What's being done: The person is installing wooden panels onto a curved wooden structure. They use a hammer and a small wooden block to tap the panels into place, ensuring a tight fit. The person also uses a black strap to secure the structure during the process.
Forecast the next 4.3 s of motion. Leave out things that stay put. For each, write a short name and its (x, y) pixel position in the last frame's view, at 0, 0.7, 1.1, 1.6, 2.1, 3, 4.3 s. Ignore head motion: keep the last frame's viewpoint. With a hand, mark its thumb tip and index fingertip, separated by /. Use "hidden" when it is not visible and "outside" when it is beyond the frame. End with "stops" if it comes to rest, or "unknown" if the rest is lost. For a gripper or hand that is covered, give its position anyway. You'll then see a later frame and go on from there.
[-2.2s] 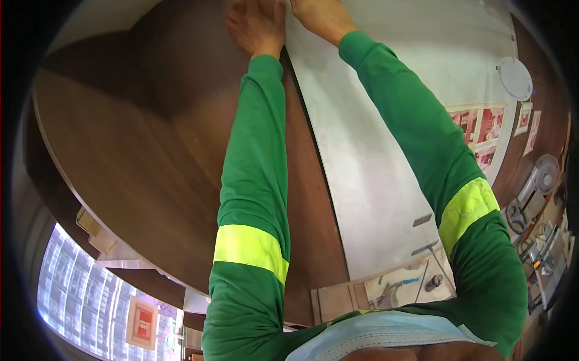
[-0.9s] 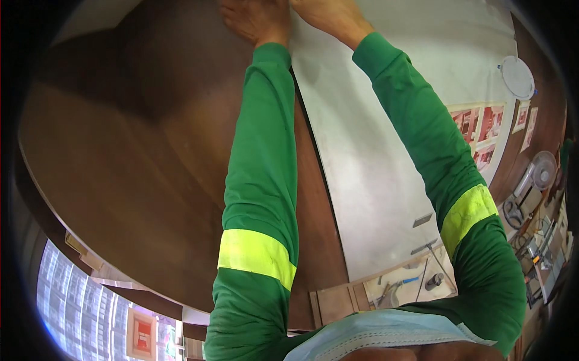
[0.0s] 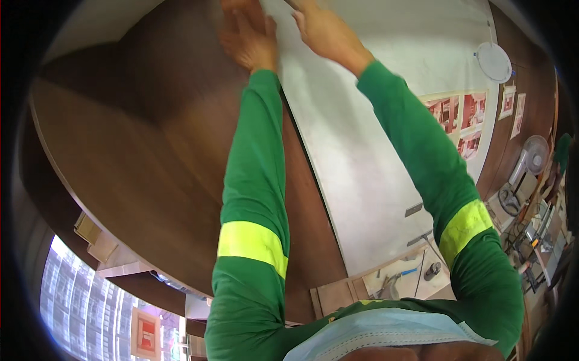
claw hammer: (292, 5) (295, 30) (290, 48) (300, 64) (309, 90) (327, 154) (333, 187)
reddish wooden block: (242, 13) (249, 34) (262, 50) (271, 64) (281, 89) (292, 117) (302, 163)
left hand: (273, 21)/(235, 10) (281, 44)/(244, 36) (283, 45)/(244, 37) (303, 79)/(265, 69) (313, 107)/(272, 100) (322, 145)/(284, 136) (320, 188)/(294, 176)
right hand: (292, 18)/outside (298, 46)/(309, 41) (294, 48)/(302, 45) (312, 86)/(324, 84) (328, 117)/(339, 114) (341, 169)/(350, 166) (350, 200)/(356, 193)

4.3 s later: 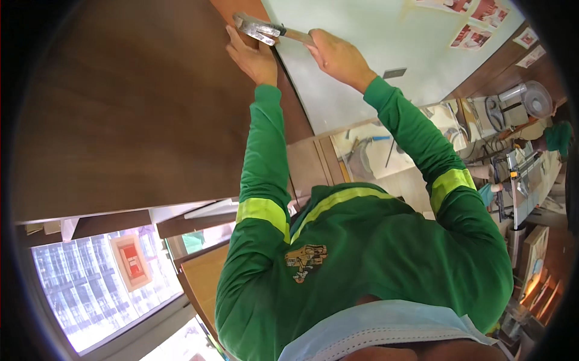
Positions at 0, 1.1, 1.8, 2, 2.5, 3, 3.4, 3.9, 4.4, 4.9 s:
claw hammer: (283, 32) (291, 56) (275, 64) (309, 80) (418, 184) (420, 179) (400, 208) (375, 190) (407, 204) (382, 175)
reddish wooden block: (241, 11) (247, 30) (251, 56) (242, 48) (260, 118) (275, 173) (284, 204) (360, 210) (388, 222) (367, 198)
left hand: (267, 37)/(230, 28) (272, 56)/(240, 50) (276, 65)/(251, 60) (271, 68)/(245, 67) unknown
right hand: (307, 49)/(316, 41) (316, 63)/(319, 53) (319, 64)/(322, 57) (332, 98)/(337, 92) (414, 194)/(417, 198) (412, 192)/(414, 194) (393, 211)/(392, 212) (372, 201)/(372, 192) (397, 208)/(401, 205) (373, 187)/(374, 179)

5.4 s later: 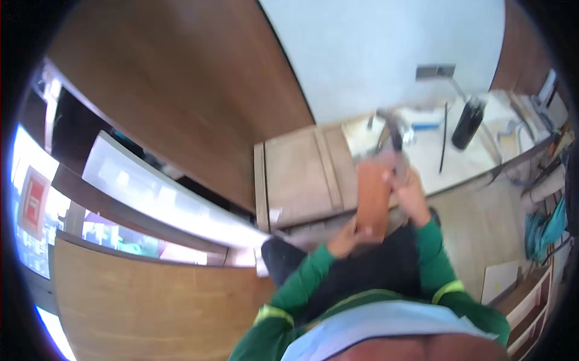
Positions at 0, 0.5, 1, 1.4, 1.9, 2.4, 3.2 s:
claw hammer: (398, 149) (441, 167) (408, 105) outside outside outside (278, 18)
reddish wooden block: (374, 199) (300, 108) outside outside outside outside (264, 21)
left hand: (367, 226)/(370, 211) (303, 132)/(289, 119) outside outside outside outside (277, 27)/(255, 32)
right hand: (386, 171)/(385, 153) (427, 185)/(432, 180) (409, 136)/(405, 125) (329, 15)/(333, 6) outside outside (294, 34)/(303, 31)

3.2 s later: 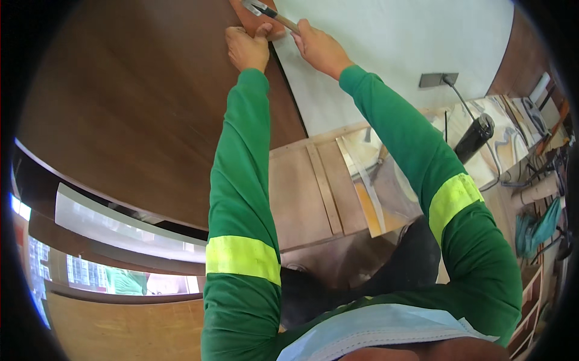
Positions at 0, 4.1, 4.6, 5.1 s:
claw hammer: (275, 15) (314, 101) (299, 114) (315, 115)
reddish wooden block: (256, 18) (280, 103) (283, 110) (284, 116)
left hand: (272, 27)/(244, 32) (279, 59)/(283, 30) (282, 63)/(286, 36) (284, 77)/(287, 50)
right hand: (293, 36)/(304, 32) (342, 100)/(346, 97) (342, 96)/(344, 93) (346, 110)/(349, 107)

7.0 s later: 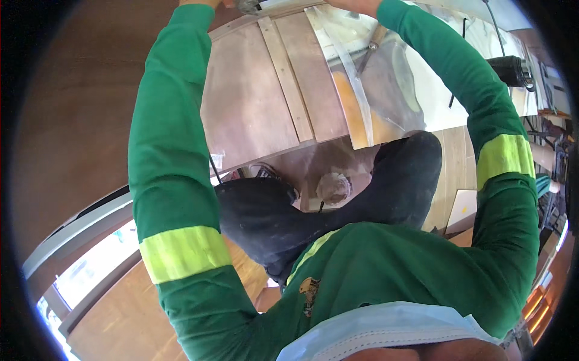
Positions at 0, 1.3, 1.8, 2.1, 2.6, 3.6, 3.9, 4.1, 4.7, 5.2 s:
claw hammer: (253, 5) (284, 18) (297, 71) (292, 94) (277, 114) (285, 41) (281, 20) (284, 15) (318, 36) (360, 41)
reddish wooden block: hidden (246, 7) (228, 6) (199, 20) (201, 22) outside (237, 5) (240, 4) (223, 5) (193, 38)
left hand: outside outside outside (185, 7)/(147, 15) (198, 14)/(152, 20) outside outside outside outside unknown
right hand: outside (318, 6)/outside (332, 101)/(344, 94) (318, 118)/(328, 113) (304, 134)/(312, 127) (308, 35)/(314, 21) (306, 21)/(316, 11) (306, 14)/(313, 4) (342, 61)/(354, 69) (363, 59)/(347, 62)

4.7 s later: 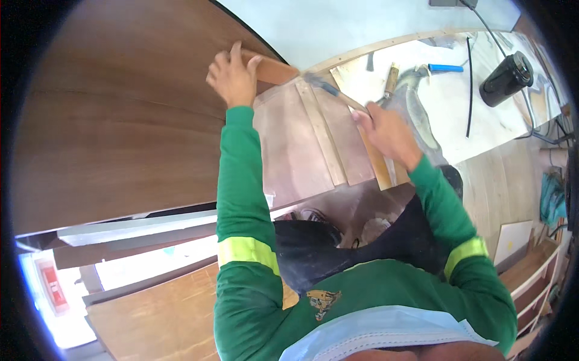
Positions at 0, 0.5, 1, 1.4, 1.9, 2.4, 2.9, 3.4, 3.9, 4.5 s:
claw hammer: (338, 95) (372, 93) (383, 89) (386, 88) (393, 84) (438, 132) (477, 172) (492, 185) (493, 136) (497, 147)
reddish wooden block: (266, 69) (247, 97) stops
left hand: (262, 58)/(235, 42) (246, 3)/(199, 4) unknown
right hand: (358, 114)/(372, 119) (374, 109)/(366, 114) (386, 106)/(377, 106) (389, 109)/(380, 120) (394, 110)/(394, 127) (435, 151)/(427, 166) (472, 193)/(464, 205) (480, 205)/(481, 212) (486, 152)/(491, 151) (463, 116)/(469, 117)

